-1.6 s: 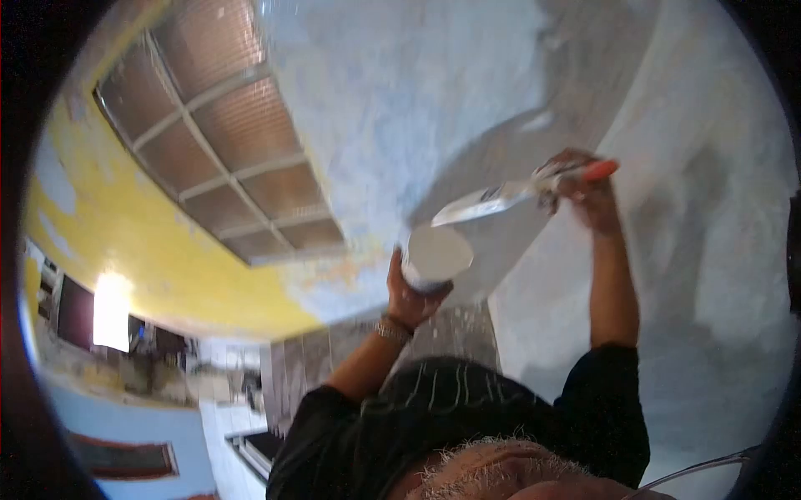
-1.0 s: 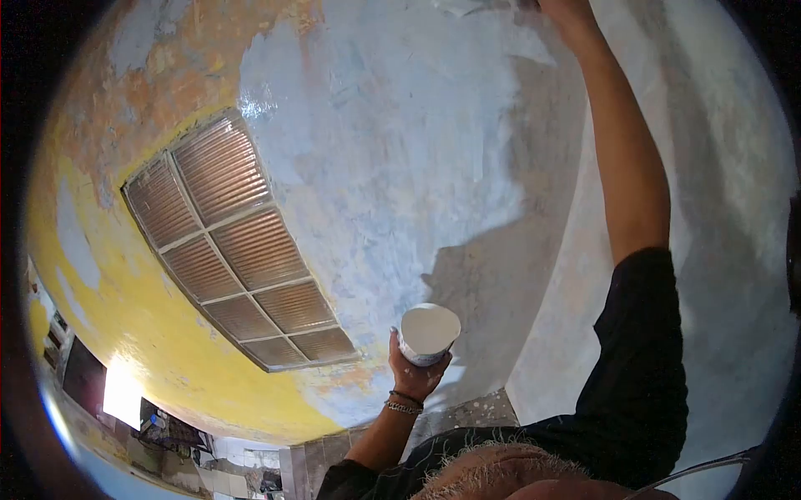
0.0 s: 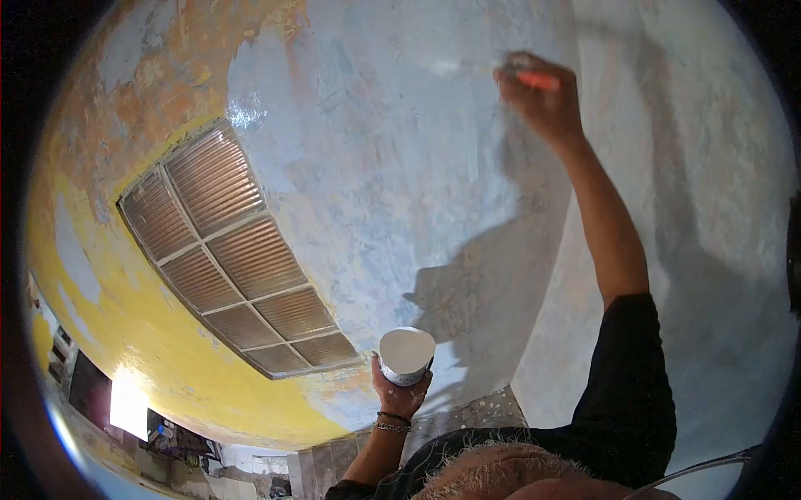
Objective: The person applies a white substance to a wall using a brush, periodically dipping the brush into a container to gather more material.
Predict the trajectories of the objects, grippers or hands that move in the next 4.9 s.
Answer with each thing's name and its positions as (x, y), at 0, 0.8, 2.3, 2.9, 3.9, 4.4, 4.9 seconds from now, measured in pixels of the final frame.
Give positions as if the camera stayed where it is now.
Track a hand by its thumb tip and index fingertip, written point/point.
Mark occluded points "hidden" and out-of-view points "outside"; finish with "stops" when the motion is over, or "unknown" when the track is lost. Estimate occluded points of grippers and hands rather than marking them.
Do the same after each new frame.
white paint tub with blue label: (405, 355) (395, 361) (387, 372) (365, 386) (315, 414) (301, 414) (291, 423)
paintbrush with orange-tipped handle: (491, 70) (505, 57) outside (437, 126) (350, 73) (301, 49) (265, 185)
left hand: (382, 355)/(402, 343) (372, 360)/(392, 348) (372, 376)/(383, 358) (337, 386)/(360, 371) (290, 416)/(313, 400) (278, 415)/(301, 401) (271, 422)/(291, 411)
right hand: (499, 77)/(503, 73) (507, 63)/(514, 50) outside (446, 139)/(448, 119) (273, 3)/(294, 14) (280, 48)/(290, 40) (258, 188)/(282, 188)

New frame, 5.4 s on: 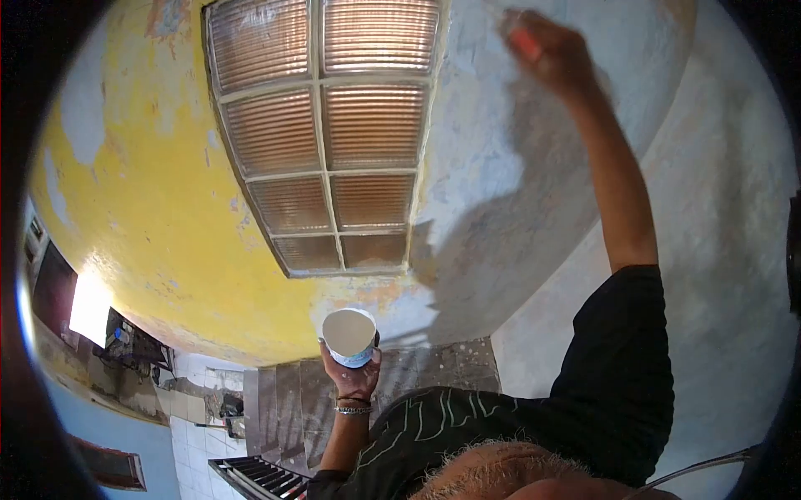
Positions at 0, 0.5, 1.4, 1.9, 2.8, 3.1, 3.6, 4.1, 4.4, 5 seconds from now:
white paint tub with blue label: (349, 337) (348, 345) (357, 355) (376, 355) (393, 349) (406, 335) (429, 315) (432, 314) (431, 310) (436, 289)
paintbrush with orange-tipped handle: (508, 25) (456, 233) (440, 282) (450, 299) (436, 321) (455, 311) (478, 272) (483, 261) (490, 253) (477, 168)
left hand: (320, 337)/(347, 321) (316, 344)/(344, 329) (322, 359)/(346, 340) (334, 356)/(362, 342) (354, 342)/(381, 330) (369, 328)/(397, 320) (395, 304)/(420, 296) (400, 300)/(426, 293) (397, 300)/(424, 291) (400, 283)/(427, 274)
right hand: (511, 39)/(515, 29) (469, 238)/(461, 222) (446, 293)/(443, 282) (481, 287)/(473, 283) (458, 312)/(449, 304) (478, 308)/(464, 294) (501, 269)/(481, 260) (513, 254)/(494, 248) (517, 247)/(502, 239) (499, 167)/(493, 158)

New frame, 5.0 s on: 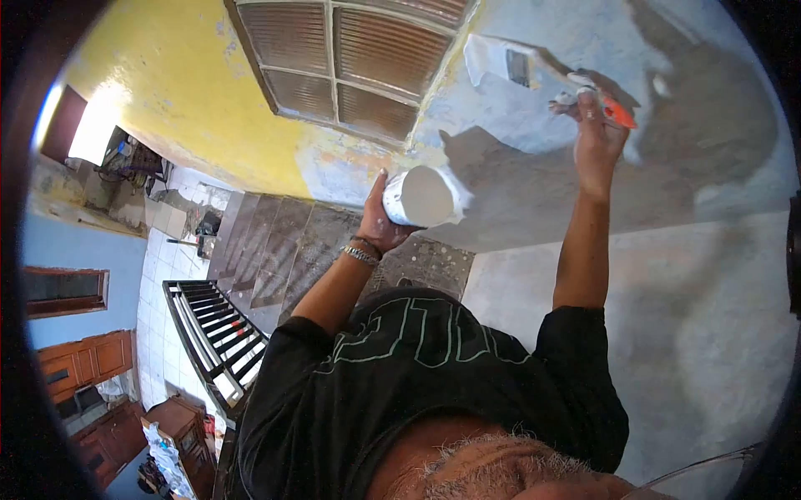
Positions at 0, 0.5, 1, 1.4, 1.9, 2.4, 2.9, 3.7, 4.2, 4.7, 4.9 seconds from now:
white paint tub with blue label: (422, 197) (340, 240) (321, 253) (317, 254) (312, 251) (309, 251) (297, 259) (298, 271) stops
paintbrush with orange-tipped handle: (551, 79) (540, 62) (558, 76) (571, 28) hidden hidden (467, 163) (489, 120) (608, 16) (522, 125) (621, 66)
left hand: (381, 170)/(422, 172) (297, 223)/(336, 215) (278, 239)/(314, 229) (275, 241)/(311, 231) (270, 242)/(307, 229) (268, 239)/(302, 230) (258, 248)/(291, 240) (257, 261)/(293, 250) (258, 258)/(295, 248) stops
right hand: (583, 97)/(581, 81) (567, 80)/(570, 61) (574, 97)/(570, 86) (593, 47)/(591, 32) unknown

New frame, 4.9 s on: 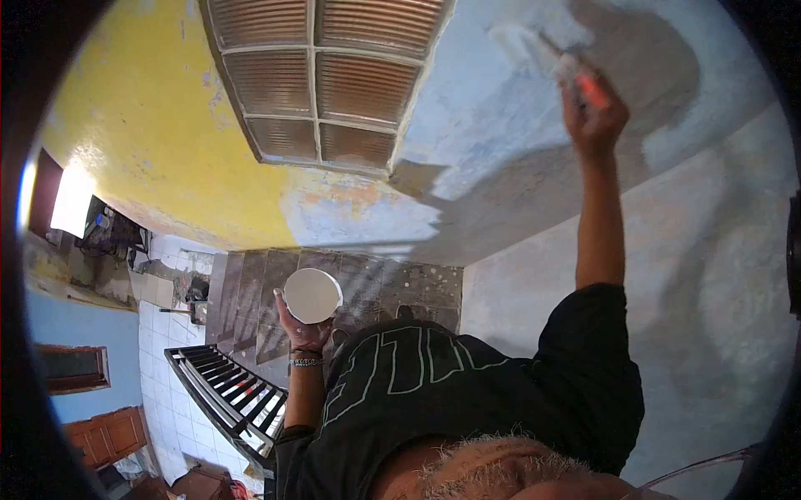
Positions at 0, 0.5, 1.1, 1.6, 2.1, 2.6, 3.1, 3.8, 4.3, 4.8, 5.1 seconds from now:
white paint tub with blue label: (312, 296) (324, 300) (367, 338) (361, 342) (358, 349) (378, 331) (419, 306) (442, 284) (452, 277) (461, 275) (456, 268)
paintbrush with orange-tipped handle: (554, 61) (544, 45) (651, 42) (567, 126) (688, 107) (626, 137) (616, 227) (532, 265) (538, 271) stops
left hand: (274, 291)/(307, 277) (284, 292)/(318, 280) (330, 346)/(355, 323) (332, 352)/(348, 328) (334, 361)/(343, 337) (349, 337)/(369, 312) (376, 304)/(411, 286) (404, 278)/(436, 264) (418, 268)/(447, 256) (427, 263)/(457, 252) (425, 257)/(455, 244)
right hand: (554, 81)/(565, 65) (543, 84)/(541, 68) (640, 39)/(648, 36) (565, 155)/(566, 144) (686, 104)/(690, 102) (634, 143)/(633, 135) (643, 225)/(641, 207) (546, 265)/(543, 258) (570, 278)/(556, 260) (575, 287)/(556, 268) (567, 293)/(553, 269)

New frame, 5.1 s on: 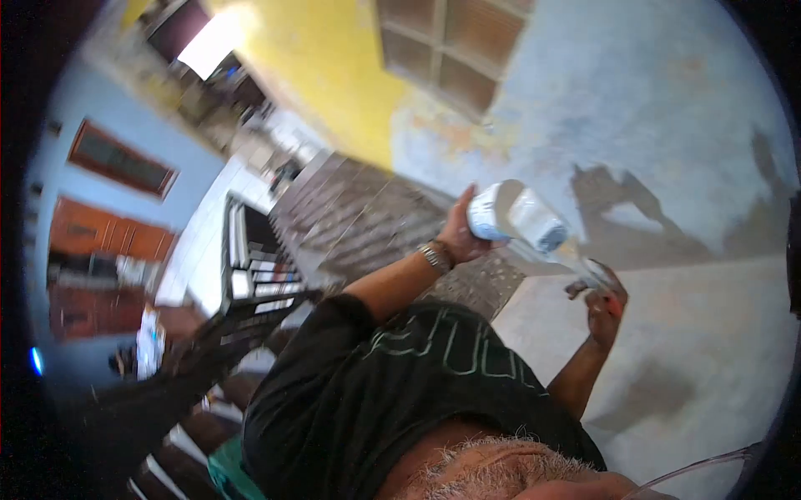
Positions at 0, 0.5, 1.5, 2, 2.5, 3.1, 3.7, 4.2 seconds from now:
white paint tub with blue label: (496, 211) (516, 199) (458, 207) (432, 213) (421, 216) (406, 216) (406, 218) (396, 222)
paintbrush with orange-tipped handle: (563, 250) (583, 249) (703, 115) (671, 156) (648, 175) (624, 194) (699, 152) (651, 206)
left hand: (471, 181)/(506, 190) (489, 170)/(524, 183) (430, 186)/(461, 191) (403, 195)/(436, 196) (390, 200)/(425, 199) (377, 199)/(413, 199) (386, 206)/(413, 200) (373, 209)/(405, 207)
right hand: (588, 290)/(588, 261) (594, 287)/(595, 270) (717, 139)/(719, 125) (685, 173)/(690, 162) unknown

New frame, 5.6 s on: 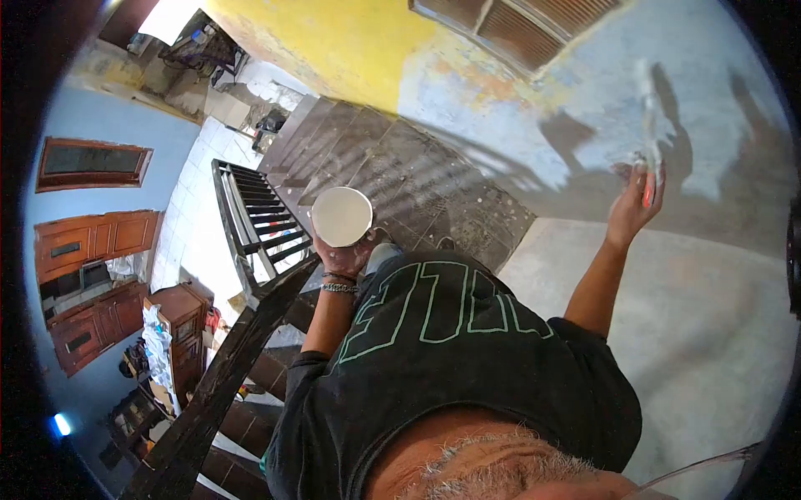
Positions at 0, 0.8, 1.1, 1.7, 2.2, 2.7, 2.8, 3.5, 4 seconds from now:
white paint tub with blue label: (342, 217) (300, 189) (300, 155) (328, 119) (327, 100) (403, 114) (418, 118) (497, 156) (498, 163)
paintbrush with orange-tipped handle: (651, 131) (480, 159) (504, 155) (603, 104) (500, 163) (548, 123) (553, 124) (573, 150) (553, 158)
left hand: (310, 215)/(342, 198) (278, 188)/(304, 173) (285, 152)/(310, 133) (307, 111)/(340, 103) (306, 89)/(340, 88) (370, 90)/(408, 96) (383, 94)/(421, 98) (461, 139)/(492, 137) (464, 144)/(493, 143)
right hand: (635, 162)/(647, 151) (485, 178)/(479, 174) (500, 158)/(494, 160) (594, 118)/(583, 120) (496, 168)/(495, 173) (554, 148)/(552, 146) (563, 145)/(564, 140) (594, 159)/(590, 143) (574, 161)/(575, 148)

